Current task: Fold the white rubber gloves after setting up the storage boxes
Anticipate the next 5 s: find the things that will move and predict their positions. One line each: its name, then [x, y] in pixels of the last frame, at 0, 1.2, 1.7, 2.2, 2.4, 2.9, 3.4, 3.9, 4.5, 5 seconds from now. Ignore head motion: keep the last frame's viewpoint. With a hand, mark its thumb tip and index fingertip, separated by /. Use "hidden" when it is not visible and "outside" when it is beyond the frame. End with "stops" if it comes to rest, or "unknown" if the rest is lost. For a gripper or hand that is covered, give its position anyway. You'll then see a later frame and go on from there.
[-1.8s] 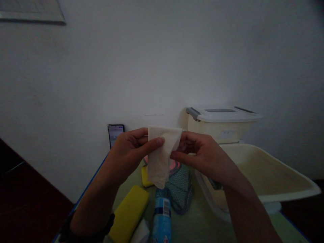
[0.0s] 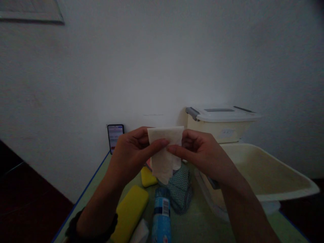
white rubber glove: [165, 153] [170, 146] [168, 145] [168, 146] [167, 147] [167, 157] [165, 155] [159, 145] [157, 142] [157, 142]
left hand: [170, 140]/[166, 136] [165, 141]/[168, 139] [163, 139]/[164, 139] [161, 138]/[163, 138] [161, 138]/[162, 138] [161, 142]/[163, 132] [162, 140]/[165, 136] [157, 130]/[156, 130] [154, 127]/[153, 127] [155, 126]/[152, 127]
right hand: [167, 148]/[169, 146] [173, 140]/[171, 135] [176, 144]/[176, 135] [175, 150]/[175, 140] [177, 151]/[174, 138] [176, 145]/[175, 140] [169, 141]/[176, 152] [170, 148]/[177, 145] [170, 145]/[171, 144] [169, 148]/[170, 145]

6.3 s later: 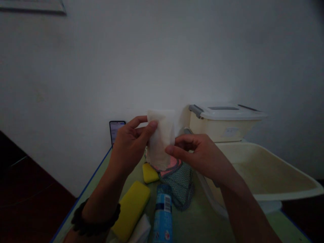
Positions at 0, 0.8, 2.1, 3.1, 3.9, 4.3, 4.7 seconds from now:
white rubber glove: [160, 138] [161, 139] [164, 139] [172, 141] [172, 146] [170, 155] [172, 159]
left hand: [159, 123]/[158, 124] [161, 123]/[159, 123] [163, 124]/[162, 122] [168, 141]/[172, 135] [166, 141]/[167, 136] [163, 140]/[166, 134] [161, 142]/[164, 131]
right hand: [163, 149]/[175, 160] [170, 146]/[168, 158] [168, 142]/[170, 138] [176, 134]/[173, 134] [177, 138]/[174, 130] [178, 143]/[173, 134] [179, 144]/[177, 139]

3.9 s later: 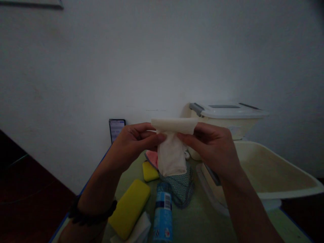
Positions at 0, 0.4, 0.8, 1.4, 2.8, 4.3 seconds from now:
white rubber glove: [172, 144] [171, 153] [173, 157] [174, 156] [170, 144] [167, 172]
left hand: [167, 139]/[167, 134] [164, 138]/[166, 132] [161, 139]/[164, 129] [159, 140]/[162, 139] [165, 136]/[163, 129] [168, 177]/[168, 174]
right hand: [178, 136]/[175, 128] [179, 141]/[174, 132] [179, 142]/[178, 137] [177, 141]/[175, 135] [172, 138]/[172, 132] [176, 167]/[172, 168]

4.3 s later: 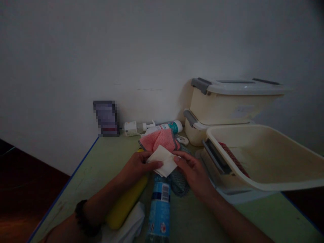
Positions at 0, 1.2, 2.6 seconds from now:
white rubber glove: [163, 161] [160, 167] [159, 165]
left hand: [164, 166]/[164, 162] [161, 172]/[163, 166] [162, 167]/[162, 163]
right hand: [172, 156]/[169, 156] [171, 159]/[171, 163] [166, 165]/[164, 163]

